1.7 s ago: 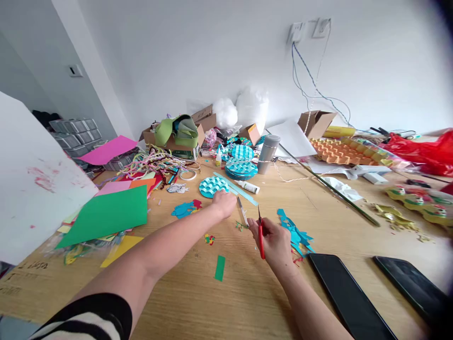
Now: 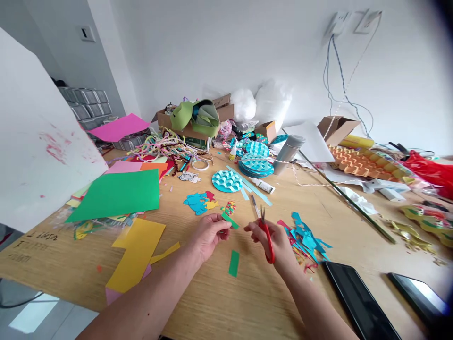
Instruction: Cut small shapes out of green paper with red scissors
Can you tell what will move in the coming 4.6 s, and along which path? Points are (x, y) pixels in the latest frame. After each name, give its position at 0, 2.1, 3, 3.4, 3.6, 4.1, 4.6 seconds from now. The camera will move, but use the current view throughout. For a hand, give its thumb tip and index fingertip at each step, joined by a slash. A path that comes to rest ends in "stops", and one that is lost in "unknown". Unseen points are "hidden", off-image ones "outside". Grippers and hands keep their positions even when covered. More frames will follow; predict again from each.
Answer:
red-handled scissors: (267, 236) (262, 250) (250, 242) (245, 254) stops
green paper strip: (230, 221) (237, 238) (223, 229) (225, 232) (225, 233) (227, 237) (228, 238)
left hand: (233, 224)/(228, 225) (212, 263)/(216, 246) (229, 222)/(225, 224) (231, 224)/(226, 225) (232, 226)/(227, 228) (233, 228)/(228, 235) (233, 228)/(228, 233)
right hand: (249, 222)/(246, 231) (244, 243)/(246, 246) (234, 227)/(233, 243) (227, 243)/(231, 262) (227, 244)/(231, 262) (228, 244)/(232, 264) (227, 246)/(234, 265)

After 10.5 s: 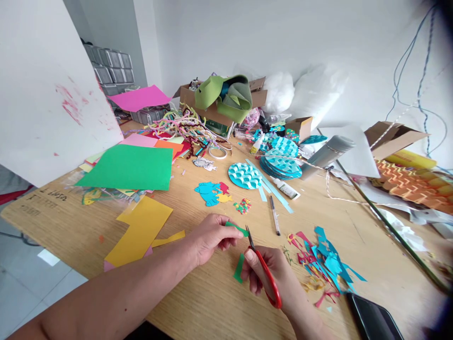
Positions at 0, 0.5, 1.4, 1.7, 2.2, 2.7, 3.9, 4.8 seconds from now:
green paper strip: (237, 229) (236, 227) (236, 226) (237, 225) (238, 225) (238, 225) (245, 225) (250, 225)

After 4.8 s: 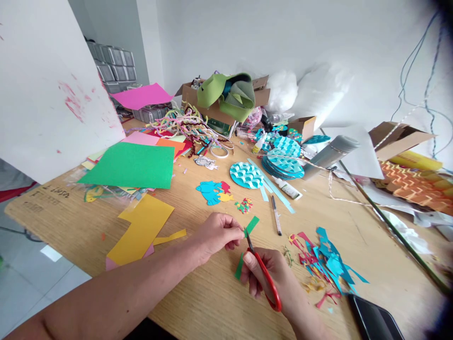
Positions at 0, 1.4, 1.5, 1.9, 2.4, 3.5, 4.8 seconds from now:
green paper strip: (251, 225) (255, 231) (256, 231) (258, 233) (258, 236) (259, 244) (256, 248)

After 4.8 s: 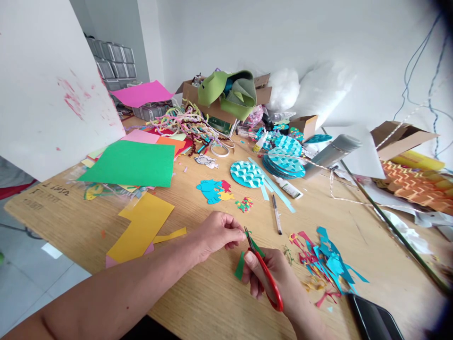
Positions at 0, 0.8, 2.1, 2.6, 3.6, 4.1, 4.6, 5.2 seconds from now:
red-handled scissors: (263, 266) (263, 266) (262, 265) (266, 264) (264, 272) (261, 288) (264, 306) (265, 271)
green paper strip: (256, 247) (252, 243) (254, 243) (258, 242) (249, 249) (242, 267) (238, 283) (241, 225)
left hand: (248, 237)/(243, 236) (247, 228)/(242, 236) (248, 232)/(242, 230) (234, 226)/(236, 225) (245, 225)/(248, 239) (251, 247)/(244, 255) (251, 286)/(248, 279) (247, 225)/(242, 216)
right hand: (240, 251)/(246, 280) (239, 252)/(246, 280) (237, 252)/(248, 281) (241, 251)/(249, 279) (249, 262)/(247, 290) (241, 295)/(253, 313) (241, 316)/(260, 329) (247, 267)/(247, 289)

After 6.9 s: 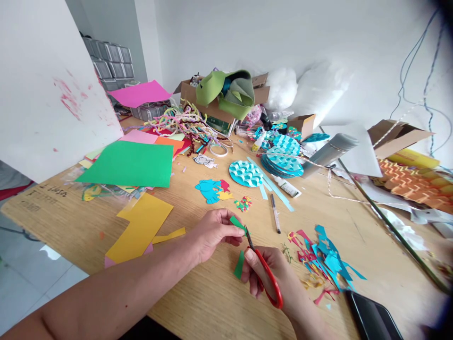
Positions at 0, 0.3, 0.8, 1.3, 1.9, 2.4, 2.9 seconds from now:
left hand: (248, 232)/(241, 223) (248, 235)/(237, 226) (249, 236)/(242, 231) (250, 234)/(244, 234) stops

